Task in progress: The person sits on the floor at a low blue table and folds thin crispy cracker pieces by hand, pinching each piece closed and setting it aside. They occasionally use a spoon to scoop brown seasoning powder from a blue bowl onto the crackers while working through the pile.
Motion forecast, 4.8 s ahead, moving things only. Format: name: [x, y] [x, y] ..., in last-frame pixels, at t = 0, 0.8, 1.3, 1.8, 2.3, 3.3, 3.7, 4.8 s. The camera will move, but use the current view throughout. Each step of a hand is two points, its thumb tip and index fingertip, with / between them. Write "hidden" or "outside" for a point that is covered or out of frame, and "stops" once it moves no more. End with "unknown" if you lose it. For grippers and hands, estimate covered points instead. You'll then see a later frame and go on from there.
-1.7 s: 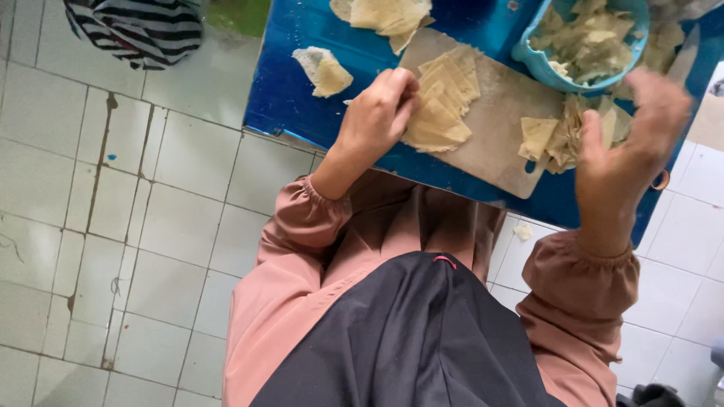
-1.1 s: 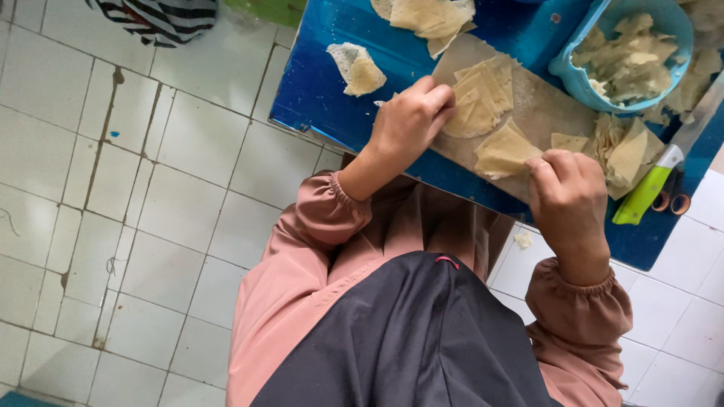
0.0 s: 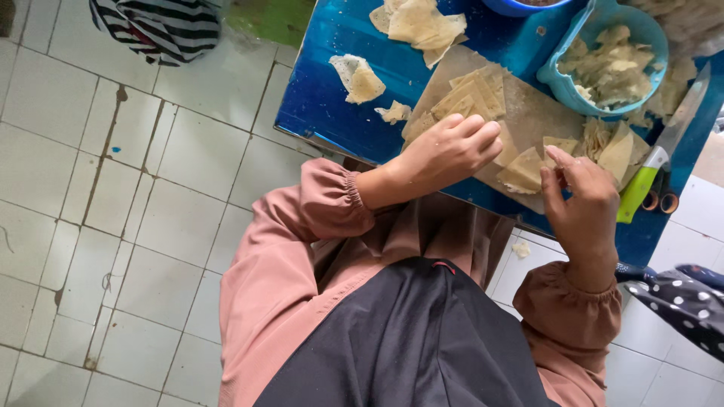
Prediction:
thin triangular pastry sheet: [523, 172] [521, 175] [522, 177] [517, 174] [504, 168] [511, 175] [506, 180] [502, 170]
thin triangular pastry sheet: [505, 147] [450, 131] stops
left hand: [476, 154]/[486, 143] [507, 190]/[494, 177] [497, 179]/[499, 173] [504, 165]/[504, 153] [488, 166]/[495, 142] [497, 175]/[497, 167] [497, 181]/[491, 177] [478, 188]/[491, 176]
right hand: [546, 168]/[549, 154] outside unknown

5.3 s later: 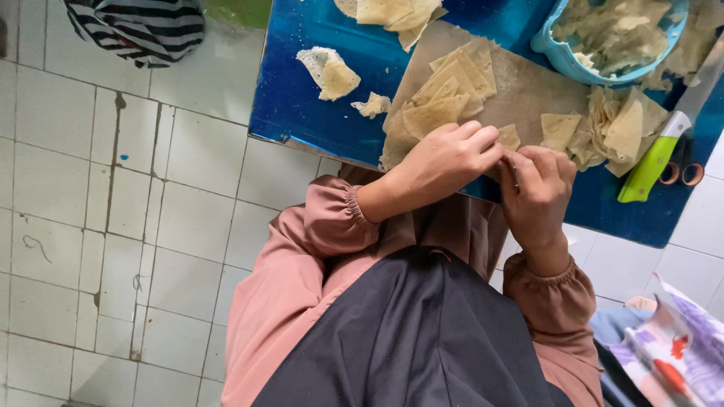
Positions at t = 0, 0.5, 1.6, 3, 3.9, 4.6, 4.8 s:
thin triangular pastry sheet: [433, 115] [433, 115] [433, 115] [433, 115] [433, 115] [468, 142] [471, 142]
left hand: [481, 162]/[488, 152] [491, 140]/[492, 126] [480, 159]/[492, 138] [440, 101]/[435, 99] [452, 115]/[444, 115] [459, 133]/[458, 130] [470, 136]/[471, 131]

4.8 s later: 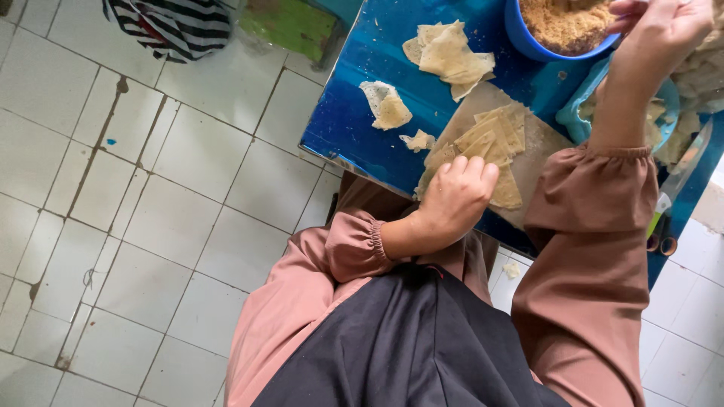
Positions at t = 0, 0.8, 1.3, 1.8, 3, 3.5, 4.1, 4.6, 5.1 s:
white plastic spoon: [560, 37] [535, 208] [535, 189] hidden hidden hidden hidden hidden hidden
thin triangular pastry sheet: [506, 190] [512, 203] [511, 199] [515, 189] [515, 179] [515, 182] [518, 196] [524, 197] [519, 193]
left hand: [482, 184]/[484, 180] [478, 182]/[488, 167] [487, 186]/[498, 168] [488, 193]/[486, 187] [475, 202]/[486, 190] [486, 186]/[482, 180] [482, 198]/[478, 194] [485, 198]/[484, 192] [487, 190]/[490, 171]
right hand: outside [570, 232]/[557, 219] [537, 223]/[535, 220] unknown

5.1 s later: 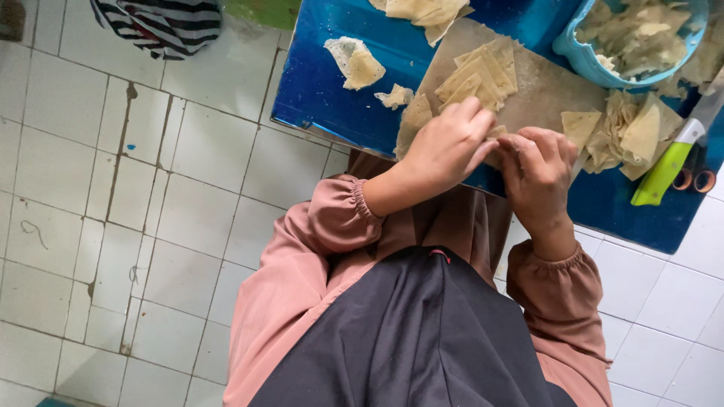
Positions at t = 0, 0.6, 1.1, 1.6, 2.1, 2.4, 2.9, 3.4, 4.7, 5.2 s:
white plastic spoon: hidden hidden outside outside outside outside outside outside [510, 156] outside
thin triangular pastry sheet: [498, 135] [531, 105] [563, 75] hidden hidden hidden hidden hidden hidden hidden
thin triangular pastry sheet: hidden hidden hidden [475, 111] [487, 122] [506, 138] [518, 141] [514, 141] [502, 130] [510, 134]
left hand: [490, 144]/[491, 123] [486, 141]/[520, 109] [410, 113]/[403, 64] [444, 100]/[442, 92] [452, 79]/[454, 78] [473, 123]/[471, 118] [499, 141]/[500, 129] [493, 143]/[502, 129] [487, 125]/[492, 97] [500, 134]/[507, 111]
right hand: [502, 149]/[505, 141] [513, 142]/[516, 127] [579, 83]/[587, 77] [644, 31]/[655, 11] [507, 144]/[508, 140] [587, 81]/[590, 74] outside outside [514, 198]/[513, 183] outside

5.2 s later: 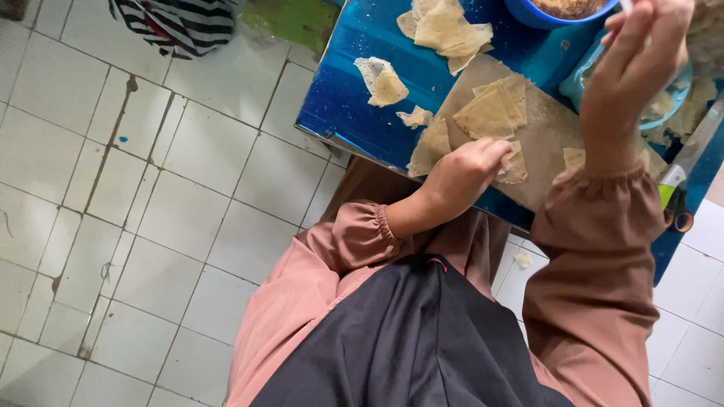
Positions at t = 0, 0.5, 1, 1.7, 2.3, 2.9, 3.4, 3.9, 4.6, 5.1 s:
white plastic spoon: [626, 7] hidden hidden hidden hidden hidden hidden hidden hidden outside
thin triangular pastry sheet: [511, 164] [507, 168] [506, 157] [498, 164] [506, 161] [506, 158] [507, 164] [506, 158] [532, 136] [553, 120]
left hand: [501, 163]/[510, 143] [497, 179]/[492, 170] [494, 176]/[501, 162] [480, 190]/[488, 164] [495, 171]/[493, 163] [496, 162]/[491, 157] [496, 171]/[508, 156] [482, 172]/[498, 149] [494, 153]/[536, 130] [458, 130]/[467, 88]
right hand: [638, 14]/[627, 18] [513, 183]/[526, 185] [504, 174]/[510, 167] [496, 190]/[500, 174] [504, 176]/[513, 178] [507, 170]/[512, 167] [500, 173]/[506, 168] [511, 168]/[514, 162] [519, 161]/[522, 154] [569, 128]/[576, 128]

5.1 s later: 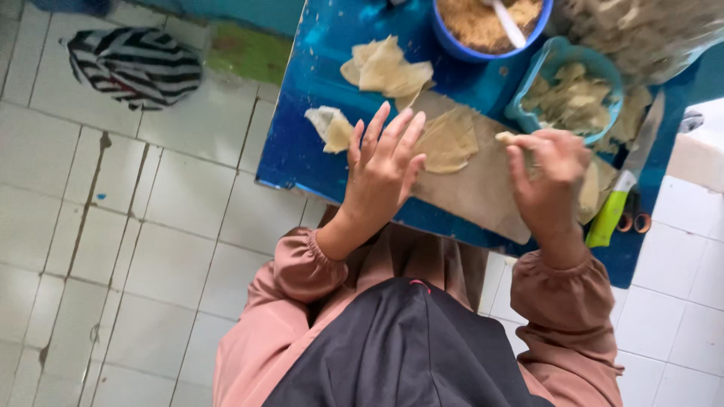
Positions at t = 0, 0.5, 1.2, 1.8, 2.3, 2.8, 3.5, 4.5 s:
white plastic spoon: [508, 23] [508, 23] [508, 23] outside [566, 1] [534, 148] [503, 195] hidden
thin triangular pastry sheet: hidden [444, 153] [463, 173] [478, 178] [482, 178] [473, 173] [472, 175] [476, 183]
left hand: [420, 157]/[420, 119] [416, 148]/[419, 140] [429, 126]/[430, 122] [460, 175]/[464, 168] [461, 178]/[465, 168] [454, 176]/[461, 151] [456, 178]/[463, 140] [464, 193]/[461, 186]

